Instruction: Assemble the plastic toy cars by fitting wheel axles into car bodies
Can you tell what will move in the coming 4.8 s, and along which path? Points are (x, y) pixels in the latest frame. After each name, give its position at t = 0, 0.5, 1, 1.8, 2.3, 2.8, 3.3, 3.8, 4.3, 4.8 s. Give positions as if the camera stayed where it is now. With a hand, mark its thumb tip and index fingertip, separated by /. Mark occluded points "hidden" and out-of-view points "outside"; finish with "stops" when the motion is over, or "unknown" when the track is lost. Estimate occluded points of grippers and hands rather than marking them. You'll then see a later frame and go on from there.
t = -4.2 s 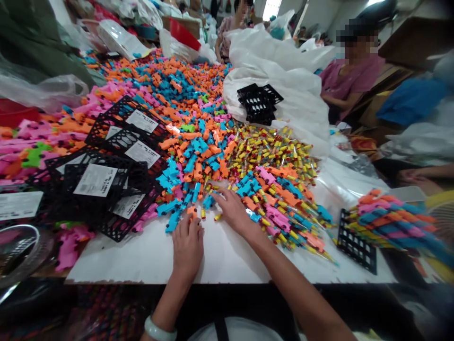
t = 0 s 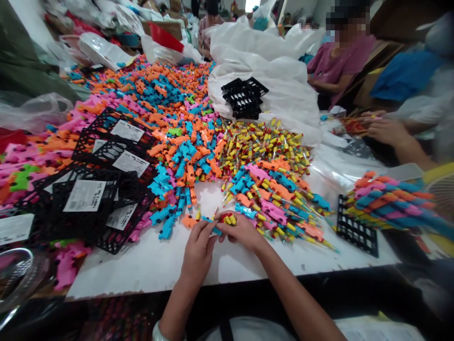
blue toy car body: (215, 229) (210, 250) (209, 254) (237, 212) (244, 214) stops
orange toy car body: (189, 223) (189, 223) (189, 223) (189, 223) (197, 232) (199, 244) (204, 247) (205, 252) (209, 255) (209, 254)
bunch of yellow and red axles: (228, 219) (231, 243) (229, 251) (260, 220) (217, 223) (221, 238) (224, 239) (229, 247) (226, 252) (224, 266)
left hand: (213, 235)/(216, 224) (212, 256)/(213, 248) (212, 257)/(214, 253) (195, 236)/(197, 225) (200, 235)/(200, 227) (202, 246)/(203, 239) (202, 254)/(194, 231) (205, 256)/(208, 247) (209, 257)/(211, 252) (208, 253)/(211, 255)
right hand: (217, 226)/(214, 220) (224, 249)/(222, 245) (224, 254)/(218, 254) (253, 220)/(249, 215) (220, 221)/(211, 221) (213, 245)/(209, 237) (211, 248)/(217, 255) (222, 250)/(220, 247) (225, 257)/(219, 258) (218, 259)/(217, 260)

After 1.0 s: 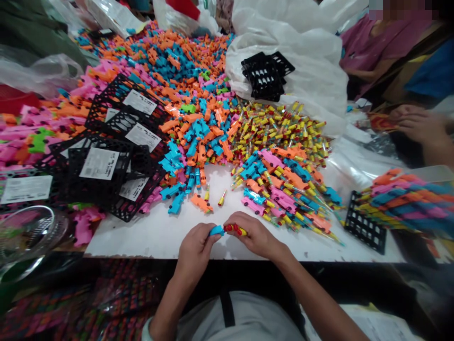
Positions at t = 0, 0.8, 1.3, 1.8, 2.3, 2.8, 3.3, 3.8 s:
blue toy car body: (217, 230) (247, 194) (253, 196) stops
orange toy car body: (201, 203) (201, 203) (204, 210) (207, 221) (212, 224) (212, 228) (216, 231) (216, 231)
bunch of yellow and red axles: (236, 229) (270, 203) (224, 204) (229, 217) (232, 218) (236, 226) (232, 231) (229, 242)
left hand: (218, 233)/(220, 230) (202, 212)/(205, 203) (206, 213)/(207, 206) (209, 222)/(210, 217) (210, 229)/(203, 208) (212, 232)/(215, 224) (216, 233)/(217, 229) (214, 230)/(217, 232)
right hand: (231, 232)/(225, 231) (263, 203)/(258, 198) (227, 202)/(218, 201) (220, 223)/(216, 215) (219, 225)/(224, 232) (229, 228)/(227, 225) (230, 235)/(225, 235) (224, 236)/(222, 237)

